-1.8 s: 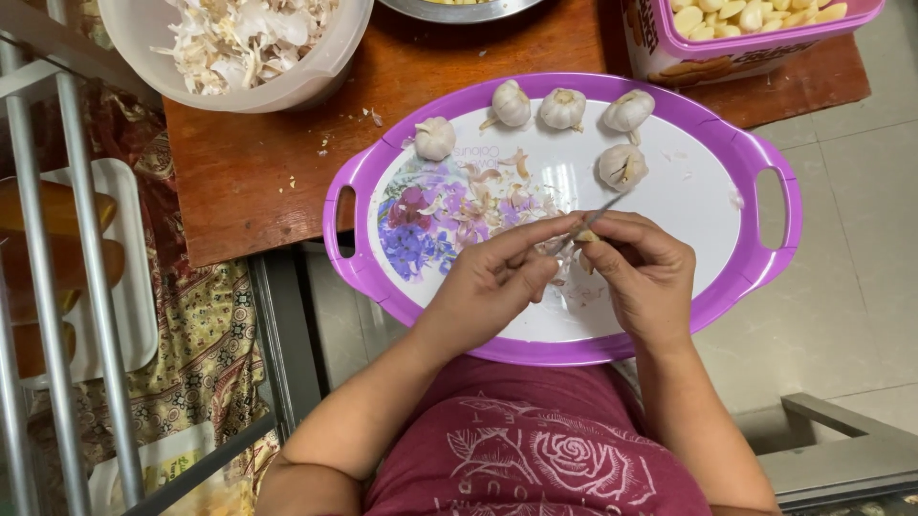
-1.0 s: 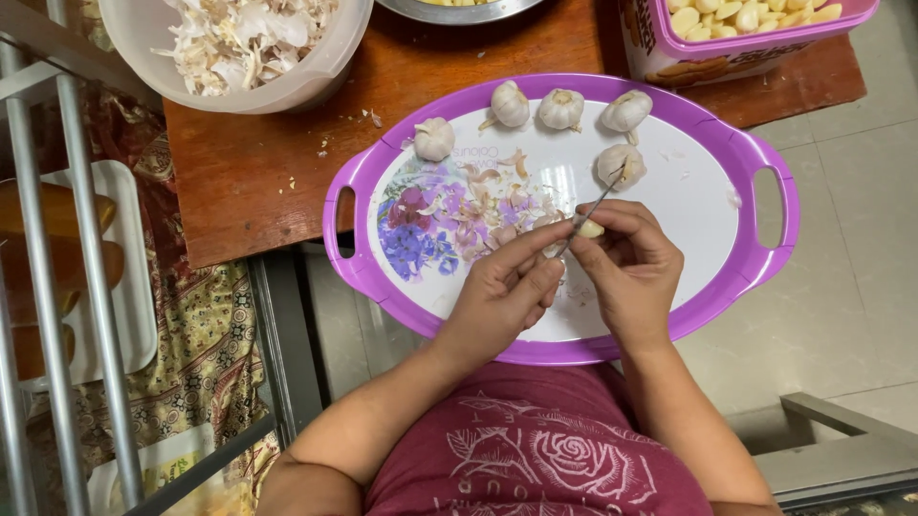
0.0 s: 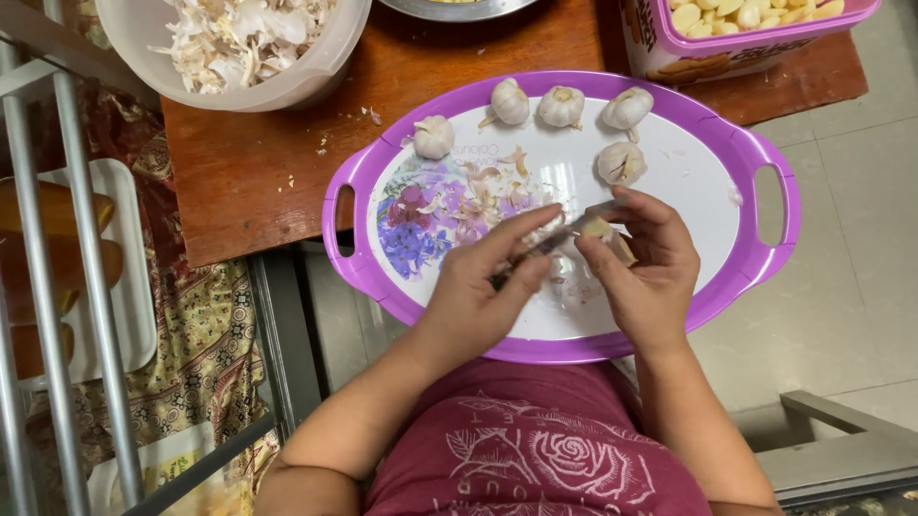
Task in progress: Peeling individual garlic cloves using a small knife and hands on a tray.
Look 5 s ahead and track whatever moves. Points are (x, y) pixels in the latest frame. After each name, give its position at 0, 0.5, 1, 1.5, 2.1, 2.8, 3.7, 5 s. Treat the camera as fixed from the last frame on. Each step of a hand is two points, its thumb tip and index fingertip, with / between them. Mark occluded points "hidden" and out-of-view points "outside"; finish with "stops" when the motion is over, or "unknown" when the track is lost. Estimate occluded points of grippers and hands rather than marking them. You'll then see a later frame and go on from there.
small paring knife: (549, 242) (576, 251) (578, 247) (576, 242) (569, 231) (524, 216) (555, 247) (585, 253)
garlic clove: (597, 229) (588, 236) (588, 234) (597, 243) (582, 229) (617, 220) (589, 233) (589, 233)
left hand: (551, 266)/(560, 211) (564, 263)/(585, 214) (566, 264)/(583, 227) (566, 258)/(577, 229) (557, 256)/(566, 235) (513, 239)/(520, 214) (551, 261)/(567, 233) (563, 276)/(590, 233)
right hand: (583, 240)/(621, 191) (583, 249)/(647, 189) (576, 248)/(648, 184) (579, 258)/(648, 181) (576, 246)/(594, 213) (617, 237)/(623, 201) (597, 244)/(627, 192) (594, 244)/(691, 162)

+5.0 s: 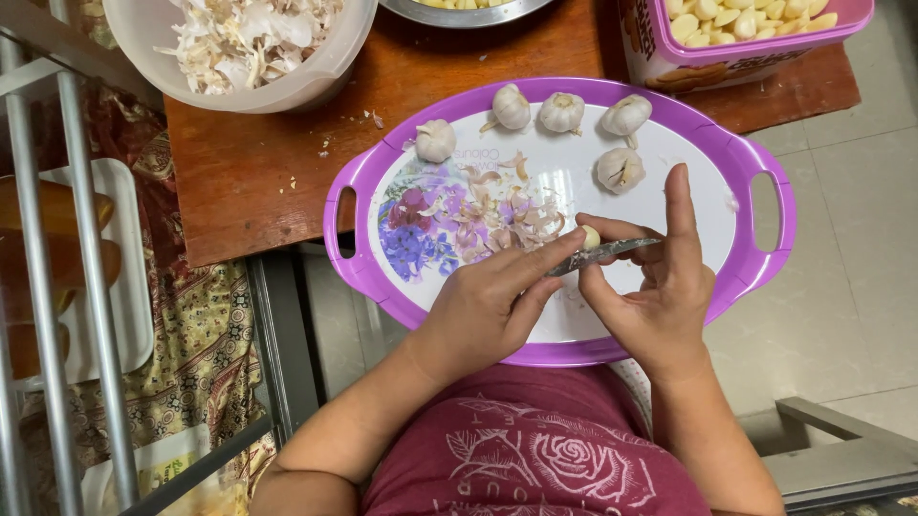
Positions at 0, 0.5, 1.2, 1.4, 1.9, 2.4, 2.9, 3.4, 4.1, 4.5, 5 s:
small paring knife: (585, 257) (562, 227) (525, 211) (528, 213) (523, 213) (531, 221) (480, 201) (384, 215) (371, 200) stops
garlic clove: (588, 238) (585, 242) (597, 220) (595, 197) hidden hidden hidden hidden hidden hidden hidden
handful of garlic peels: (509, 211) (509, 211) (509, 211) (509, 211) (509, 211) (509, 211) (509, 211) (473, 227) (433, 221) (431, 179) outside
left hand: (563, 280)/(590, 237) (541, 258)/(561, 220) (518, 232)/(530, 194) (511, 239)/(525, 209) (510, 236)/(514, 211) (519, 246)/(526, 221) (472, 225)/(474, 189) (387, 216)/(383, 187) (373, 223)/(369, 192) (372, 225)/(370, 194) (372, 229)/(376, 198)
right hand: (593, 249)/(688, 169) (579, 260)/(685, 173) (594, 238)/(646, 161) (597, 215)/(629, 146) (691, 101)/(787, 10) (607, 195)/(621, 136) (603, 205)/(643, 125) (506, 328)/(517, 213) (445, 239)/(456, 229) (440, 149)/(446, 162) outside

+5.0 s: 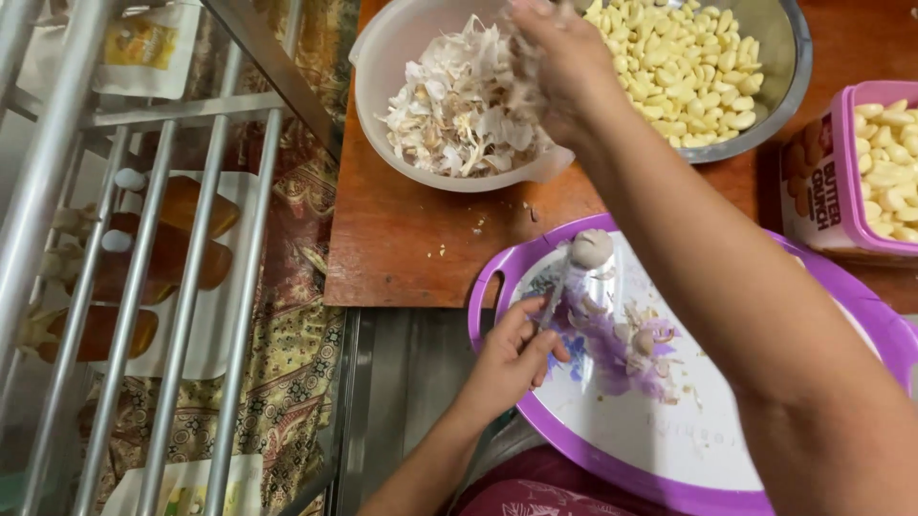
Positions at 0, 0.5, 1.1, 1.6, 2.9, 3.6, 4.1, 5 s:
small paring knife: (551, 304) (551, 300) (553, 317) (573, 331) (706, 334) (798, 394) (806, 419) (797, 408)
garlic clove: (643, 341) (643, 341) (643, 341) hidden (733, 373) (759, 357) (757, 371) (766, 380)
handful of garlic peels: (529, 69) (480, 74) hidden hidden hidden hidden hidden hidden
left hand: (553, 336)/(555, 304) (556, 332)/(556, 299) (563, 337)/(556, 296) (584, 347)/(573, 309) (718, 369)/(721, 324) (770, 411)/(791, 376) (793, 436)/(812, 400) (780, 422)/(791, 396)
right hand: (511, 4)/(512, 18) (480, 25)/(460, 6) (651, 250)/(644, 220) (643, 368)/(636, 354) (721, 388)/(729, 354) (779, 367)/(754, 342) (782, 375)/(753, 348) (786, 388)/(766, 358)

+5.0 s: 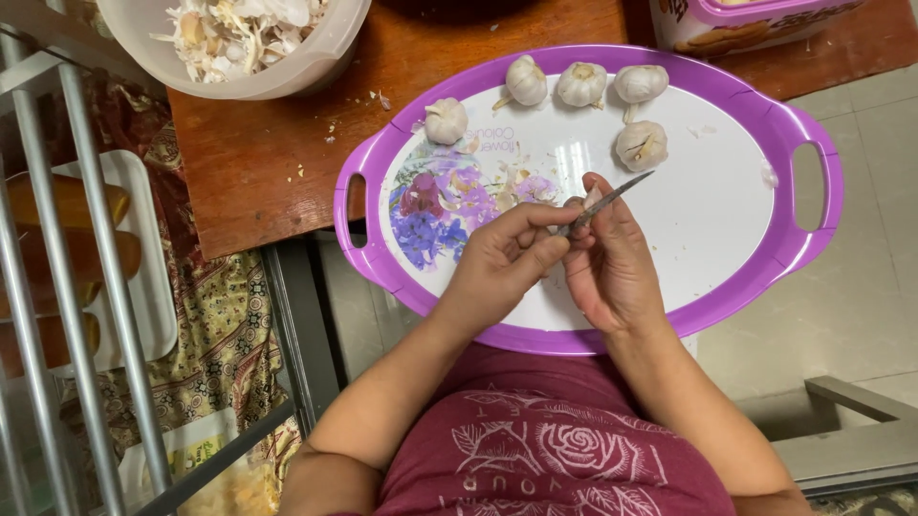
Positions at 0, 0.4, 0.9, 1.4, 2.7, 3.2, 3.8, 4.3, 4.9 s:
small paring knife: (582, 218) (579, 214) (535, 186) (539, 209) (593, 233) (591, 228) (573, 229) (583, 226) (542, 213)
garlic clove: (591, 202) (586, 209) (587, 225) (595, 213) (593, 208) (593, 206) (590, 205) (592, 209) (573, 227)
left hand: (567, 237)/(578, 207) (562, 237)/(577, 207) (524, 211)/(535, 179) (535, 229)/(544, 189) (559, 248)/(592, 219) (565, 248)/(586, 214) (563, 249)/(580, 206) (543, 251)/(575, 218) (534, 229)/(559, 181)
right hand: (599, 203)/(587, 179) (600, 209)/(587, 184) (601, 223)/(586, 200) (610, 214)/(597, 188) (601, 223)/(596, 200) (601, 221)/(603, 195) (598, 215)/(596, 191) (593, 223)/(593, 193) (587, 224)/(572, 205)

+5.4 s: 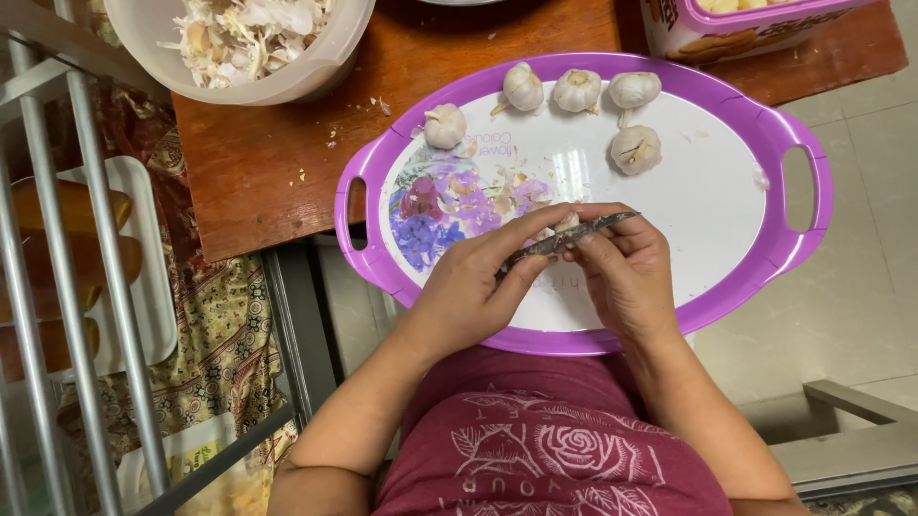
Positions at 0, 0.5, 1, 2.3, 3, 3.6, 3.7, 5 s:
small paring knife: (559, 239) (554, 221) (559, 243) (563, 246) (562, 255) (572, 241) (572, 239) (569, 251)
garlic clove: (567, 225) (573, 228) (580, 220) (596, 233) (585, 223) (589, 221) (590, 219) (589, 228)
left hand: (543, 255)/(571, 203) (534, 245)/(559, 210) (541, 262)/(550, 200) (542, 265)/(570, 236) (550, 275)/(554, 198) (551, 257)/(584, 212) (552, 258)/(582, 211) (557, 272)/(581, 215)
right hand: (577, 235)/(575, 214) (586, 221)/(578, 211) (591, 222)/(589, 205) (598, 241)/(603, 215) (591, 230)/(594, 197) (583, 237)/(596, 201) (586, 236)/(597, 201) (595, 239)/(598, 205)

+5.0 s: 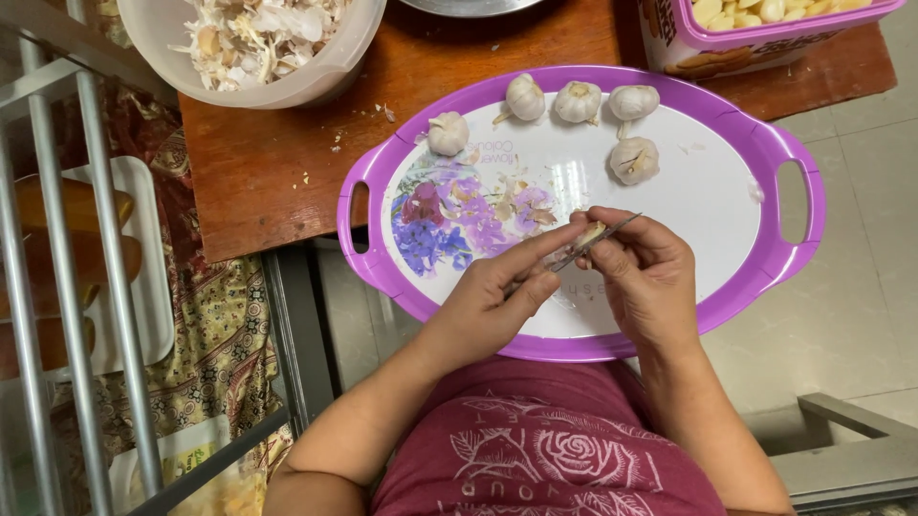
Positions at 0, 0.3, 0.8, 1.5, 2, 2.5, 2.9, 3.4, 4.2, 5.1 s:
small paring knife: (571, 255) (573, 256) (548, 246) (566, 244) (530, 223) (543, 235) (571, 261) (577, 260) (568, 266) (578, 253)
left hand: (559, 275)/(582, 220) (556, 272)/(587, 228) (542, 261)/(559, 211) (559, 261)/(585, 221) (525, 242)/(543, 194) (534, 257)/(548, 208) (560, 281)/(578, 232) (555, 285)/(579, 239) (552, 285)/(579, 238) (556, 274)/(585, 234)
right hand: (595, 244)/(598, 212) (591, 245)/(599, 212) (589, 245)/(594, 214) (569, 247)/(589, 217) (584, 243)/(593, 211) (595, 239)/(599, 217) (593, 249)/(611, 226) (591, 254)/(615, 234) stops

